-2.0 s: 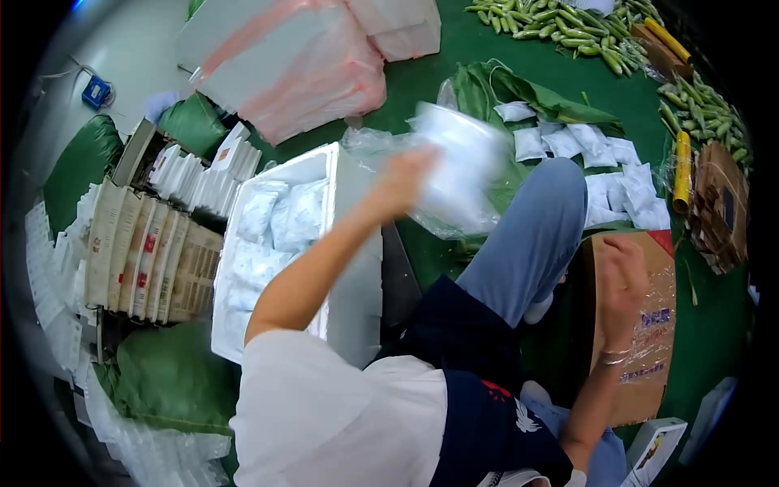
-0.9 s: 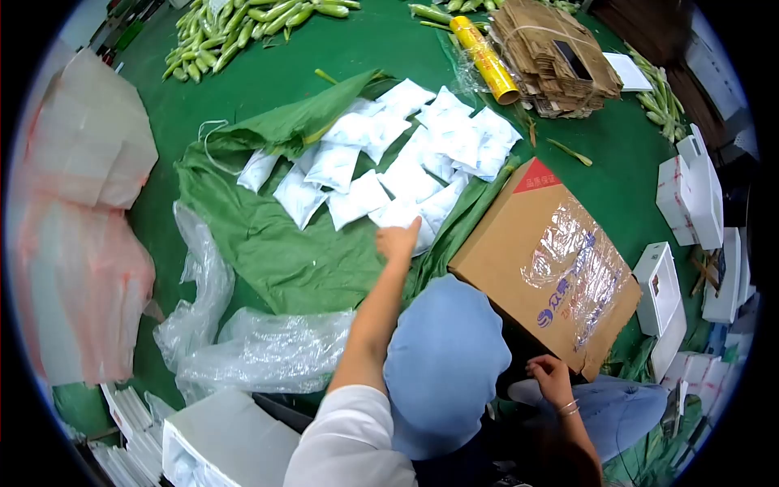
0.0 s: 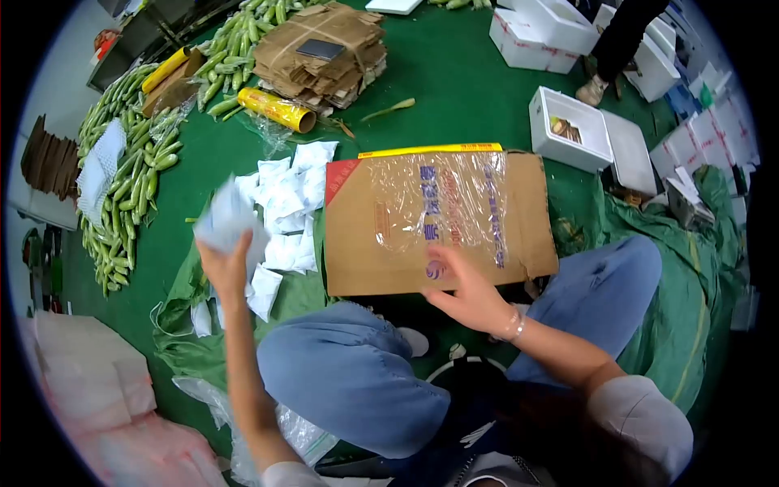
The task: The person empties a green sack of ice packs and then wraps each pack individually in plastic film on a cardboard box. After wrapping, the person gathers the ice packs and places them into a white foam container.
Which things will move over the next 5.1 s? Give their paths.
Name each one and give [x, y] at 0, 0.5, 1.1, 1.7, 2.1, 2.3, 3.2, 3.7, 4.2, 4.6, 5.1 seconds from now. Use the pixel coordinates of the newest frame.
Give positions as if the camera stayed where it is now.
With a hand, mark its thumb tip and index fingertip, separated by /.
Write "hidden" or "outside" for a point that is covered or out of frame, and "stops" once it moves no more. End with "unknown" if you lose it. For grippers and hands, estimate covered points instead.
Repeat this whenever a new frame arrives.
white ice pack: [229, 224] [452, 178] [443, 206] [460, 203] [465, 209] [486, 237] [456, 227] [437, 368] [416, 355] [391, 360] [405, 389]
left hand: [249, 231]/[215, 218] [394, 255]/[364, 242] [439, 217]/[441, 182] [437, 227]/[459, 185] [447, 230]/[459, 186] [477, 257]/[476, 220] [453, 196]/[441, 195] [448, 360]/[442, 365] [365, 356]/[388, 326] [398, 400]/[348, 397] [405, 334]/[400, 317]
right hand: [427, 296]/[432, 250] [464, 214]/[482, 162] [454, 229]/[442, 183] [554, 212]/[554, 210] [533, 208]/[531, 206] [507, 184]/[503, 182] [454, 195]/[439, 198] [437, 249]/[428, 219] [416, 278]/[410, 304] [373, 293]/[376, 304] [387, 463]/[397, 452]

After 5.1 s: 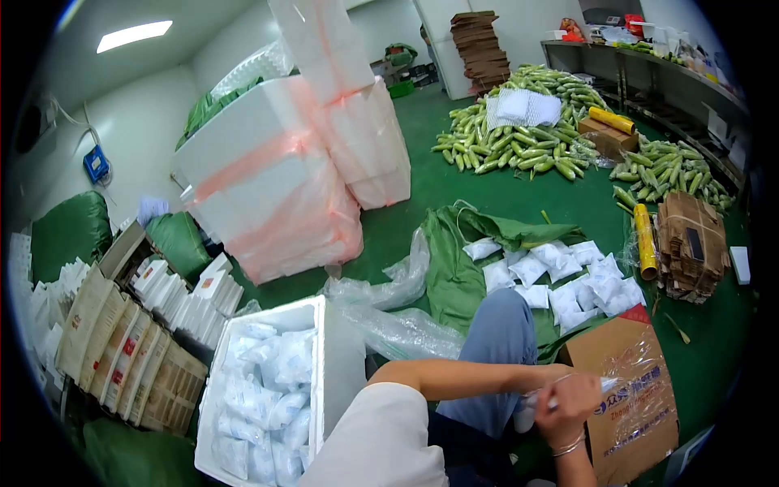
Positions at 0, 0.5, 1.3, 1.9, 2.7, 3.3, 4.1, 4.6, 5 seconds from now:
white ice pack: [562, 396] [553, 375] [242, 352] hidden hidden hidden hidden hidden hidden
white ice pack: [533, 296] [533, 296] [533, 296] [533, 296] [535, 288] [660, 323] [642, 379] [655, 385] [636, 402]
left hand: [578, 392]/[583, 387] [555, 388]/[557, 360] [263, 378]/[245, 363] [438, 311]/[434, 310] [528, 303]/[524, 289] [647, 317]/[644, 324] [646, 373]/[653, 362] [640, 383]/[665, 375] [648, 398]/[646, 396]
right hand: [554, 384]/[562, 388] [562, 361]/[571, 337] [568, 351]/[571, 341] [579, 362]/[583, 355] [581, 371]/[582, 370] [641, 318]/[657, 320] [626, 399]/[654, 376] [629, 426]/[645, 423] [655, 402]/[659, 400]

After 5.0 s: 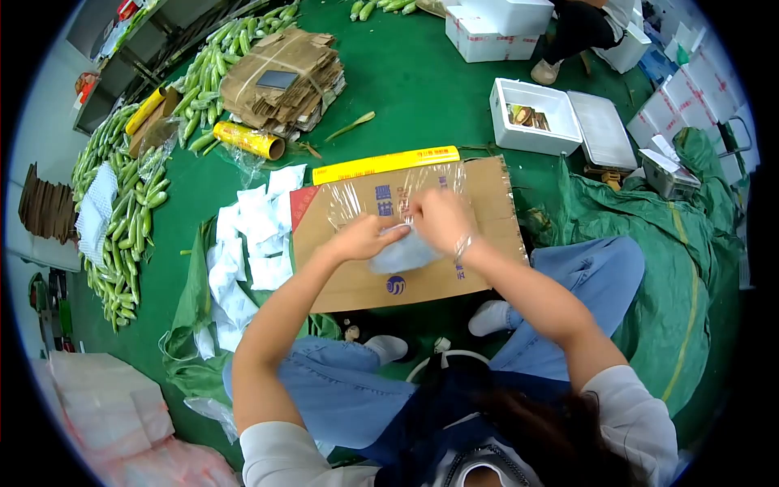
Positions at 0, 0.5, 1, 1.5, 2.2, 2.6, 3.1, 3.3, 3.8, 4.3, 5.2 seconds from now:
white ice pack: [404, 250] [409, 242] [405, 263] [412, 373] [313, 366] [326, 376] [286, 486] outside hidden hidden hidden
white ice pack: [270, 273] [270, 273] [270, 273] [270, 273] [270, 273] [270, 273] [270, 273] [270, 273] [270, 273] [262, 270] [370, 184]
left hand: [406, 233]/[402, 225] [405, 236]/[391, 223] [406, 231]/[402, 244] [411, 349]/[421, 359] [291, 333]/[309, 321] [314, 381]/[319, 350] [298, 470]/[275, 455] outside [238, 464]/[237, 463] [275, 273]/[274, 255] [348, 269]/[324, 260]
right hand: [417, 221]/[418, 209] [426, 259]/[420, 255] [394, 224]/[384, 224] [391, 262]/[387, 264] [332, 396]/[295, 371] [294, 354]/[289, 343] outside [297, 418]/[280, 413] [319, 311]/[316, 304] [366, 269]/[367, 265] [389, 219]/[393, 166]

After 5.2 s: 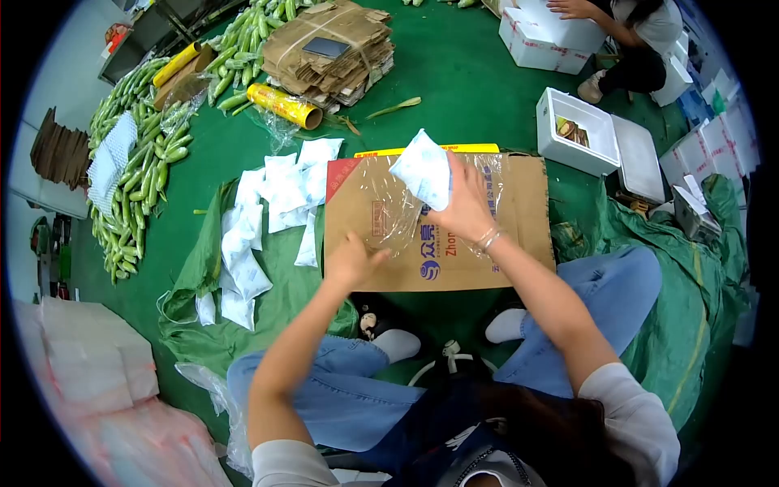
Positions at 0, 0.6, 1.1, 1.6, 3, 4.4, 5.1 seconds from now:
white ice pack: [422, 169] [420, 184] [424, 200] [440, 187] [442, 280] [351, 385] outside
left hand: [382, 255]/[356, 241] [388, 247]/[362, 244] [418, 192]/[413, 179] [418, 210]/[430, 169] [456, 243]/[462, 259] [356, 414]/[362, 402] outside
right hand: [438, 208]/[452, 154] [446, 208]/[437, 164] [439, 221]/[424, 173] [496, 216]/[497, 208] [434, 232]/[419, 226] [314, 384]/[319, 374] [318, 356]/[314, 349]

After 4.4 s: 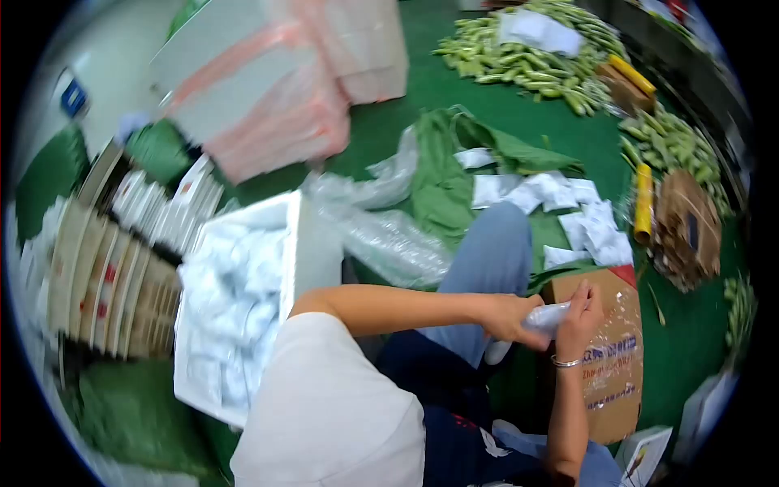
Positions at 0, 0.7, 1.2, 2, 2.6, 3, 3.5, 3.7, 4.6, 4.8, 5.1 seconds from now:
white ice pack: [550, 319] [215, 261] hidden hidden hidden hidden hidden hidden hidden hidden hidden
white ice pack: [564, 257] [564, 257] [564, 257] [604, 218] [646, 349] [619, 349] [659, 405] [646, 354] [633, 356] [632, 356] [629, 372]
left hand: [545, 328]/[530, 329] [234, 262]/[211, 240] [362, 159]/[358, 157] [599, 226]/[597, 208] [584, 335]/[593, 304] [595, 309]/[583, 307] [584, 317]/[576, 313] [581, 324]/[574, 325] [621, 342]/[642, 349] [620, 341]/[641, 349] [618, 363]/[636, 366]
right hand: [568, 292]/[570, 295] [577, 292]/[579, 288] [579, 302]/[581, 299] [597, 295]/[619, 298] [621, 371]/[655, 366] [596, 373]/[630, 356] [639, 413]/[663, 421] [622, 371]/[653, 366] [600, 359]/[623, 370] [602, 385]/[609, 381] [637, 414]/[640, 411]

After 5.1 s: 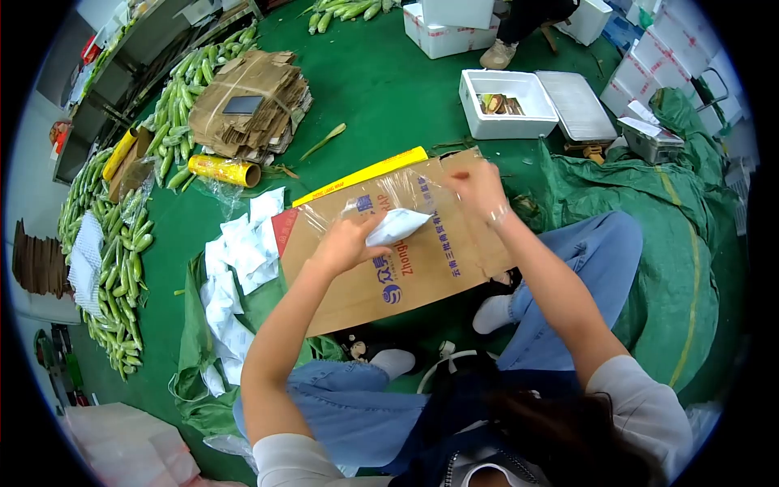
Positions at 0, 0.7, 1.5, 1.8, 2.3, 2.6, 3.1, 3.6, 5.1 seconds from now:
white ice pack: [396, 226] [392, 275] [407, 285] [427, 410] [307, 415] [317, 428] outside hidden outside
yellow roll of plastic film: [360, 177] [360, 177] [378, 168] [378, 168] hidden hidden hidden hidden hidden
left hand: [385, 247]/[387, 213] [383, 246]/[377, 239] [397, 252]/[413, 269] [442, 388]/[441, 397] [285, 431]/[290, 399] [286, 369]/[321, 369] outside/[319, 472] unknown
right hand: [453, 183]/[449, 177] [432, 285]/[413, 242] [378, 245]/[368, 242] [383, 281]/[371, 257] [289, 360]/[286, 335] [339, 458]/[301, 464] [266, 486]/[269, 483] [263, 376]/[254, 371] [293, 342]/[292, 341]

